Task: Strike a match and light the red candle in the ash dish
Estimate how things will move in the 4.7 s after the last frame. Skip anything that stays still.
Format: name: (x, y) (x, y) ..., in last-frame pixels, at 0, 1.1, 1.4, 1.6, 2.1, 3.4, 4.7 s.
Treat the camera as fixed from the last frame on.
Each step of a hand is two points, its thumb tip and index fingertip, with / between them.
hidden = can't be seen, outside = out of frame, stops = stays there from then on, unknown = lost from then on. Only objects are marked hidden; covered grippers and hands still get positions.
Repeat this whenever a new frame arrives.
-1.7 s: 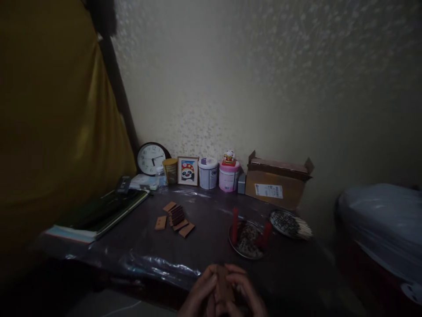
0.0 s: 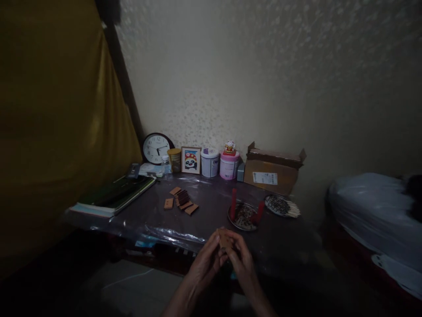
small brown matchbox: (224, 241) (224, 244) (225, 243) (225, 243) (224, 243) (227, 264) (228, 265)
left hand: (219, 236)/(225, 229) (218, 239)/(223, 226) (218, 239)/(222, 225) (219, 239)/(223, 226) (218, 239)/(225, 229) (228, 251)/(233, 247) (231, 257)/(236, 250)
right hand: (227, 243)/(225, 234) (227, 248)/(226, 236) (228, 248)/(226, 235) (228, 247)/(226, 236) (228, 249)/(227, 235) (236, 247)/(235, 252) (238, 261)/(235, 266)

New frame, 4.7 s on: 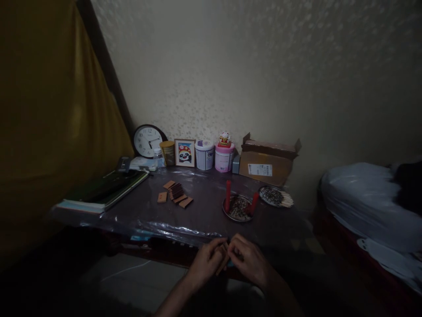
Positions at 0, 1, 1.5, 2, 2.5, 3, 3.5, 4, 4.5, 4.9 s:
small brown matchbox: (222, 255) (220, 245) (220, 244) (218, 243) (217, 244) (218, 248) (220, 252) (221, 254) (219, 256) (219, 257)
wooden matchstick: hidden (231, 234) (228, 231) (225, 231) (224, 233) (224, 234) (226, 238) stops
left hand: (225, 247)/(230, 240) (217, 235)/(221, 228) (217, 236)/(222, 229) (215, 234)/(219, 228) (215, 232)/(219, 231) (217, 236)/(220, 233) (220, 239)/(222, 236) (222, 243)/(223, 236) (221, 245)/(222, 236) (222, 247)/(221, 237)
right hand: (232, 251)/(229, 256) (233, 237)/(233, 239) (228, 235)/(228, 238) (224, 235)/(226, 238) (224, 237)/(226, 240) (224, 239)/(227, 243) (226, 241)/(228, 245) (227, 241)/(230, 245) (226, 243)/(229, 247) (225, 244)/(228, 248)

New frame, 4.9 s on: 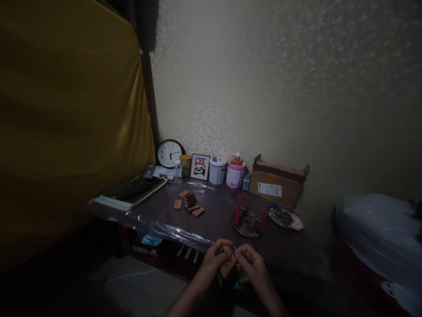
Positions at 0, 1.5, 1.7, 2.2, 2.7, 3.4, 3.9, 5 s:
small brown matchbox: (229, 262) (235, 262) (235, 262) (236, 262) (238, 261) stops
wooden matchstick: (235, 249) (241, 245) (241, 245) (241, 246) stops
left hand: (232, 253)/(231, 245) (234, 258)/(237, 243) (235, 260)/(237, 244) (236, 262)/(238, 245) (238, 267)/(240, 245) (238, 274)/(239, 246) stops
right hand: (234, 251)/(237, 257) (241, 249)/(242, 255) (241, 249)/(243, 254) (242, 249)/(243, 255) (243, 248)/(245, 255) stops

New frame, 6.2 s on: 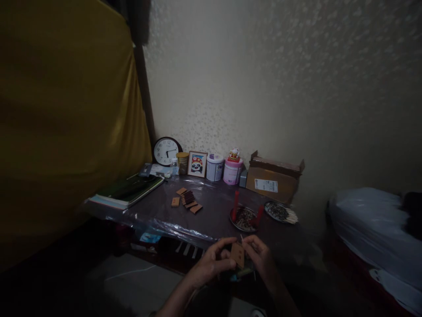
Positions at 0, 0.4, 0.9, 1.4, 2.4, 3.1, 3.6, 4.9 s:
small brown matchbox: (237, 255) (235, 250) (230, 244) (229, 242) (233, 243) (233, 243) (233, 243) (231, 240)
left hand: (235, 265)/(236, 240) (234, 258)/(235, 238) (227, 247)/(229, 234) (226, 244)/(228, 233) (230, 246)/(231, 237) (230, 247)/(231, 237) (230, 247)/(231, 236) (228, 244)/(229, 235)
right hand: (242, 242)/(244, 246) (246, 237)/(248, 242) (245, 239)/(247, 232) (241, 240)/(242, 234) (240, 239)/(241, 235) (240, 239)/(240, 235) (240, 239)/(240, 235) (241, 237)/(243, 232)

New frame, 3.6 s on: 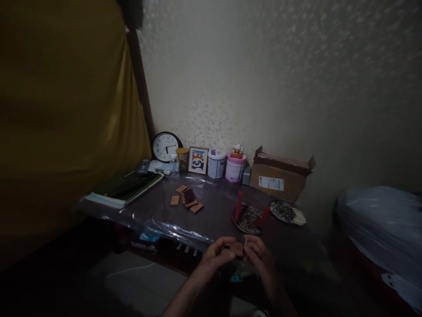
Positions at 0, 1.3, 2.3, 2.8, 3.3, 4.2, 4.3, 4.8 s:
small brown matchbox: (236, 249) (234, 246) (226, 235) (229, 236) (229, 235) (229, 232) (227, 233) (223, 231)
wooden matchstick: (246, 242) (247, 239) (251, 232) (239, 233) (237, 232) (247, 229) stops
left hand: (233, 254)/(234, 241) (231, 251)/(232, 239) (225, 238)/(226, 231) (226, 240)/(227, 233) (226, 239)/(227, 232) (225, 236)/(225, 232) (225, 236)/(226, 232) (219, 233)/(222, 229)
right hand: (244, 245)/(244, 239) (246, 242)/(247, 236) (255, 235)/(253, 236) (243, 243)/(240, 237) (243, 243)/(239, 239) (249, 235)/(245, 232) (251, 233)/(248, 230) (254, 233)/(253, 232)

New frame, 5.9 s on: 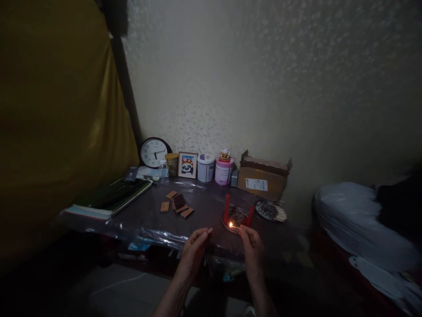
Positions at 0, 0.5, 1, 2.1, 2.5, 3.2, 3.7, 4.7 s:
wooden matchstick: (236, 227) (235, 224) (234, 216) (236, 196) stops
right hand: (242, 229)/(241, 228) (240, 227)/(241, 227) (241, 222)/(241, 221) (241, 200)/(242, 200) (239, 198)/(239, 199) stops

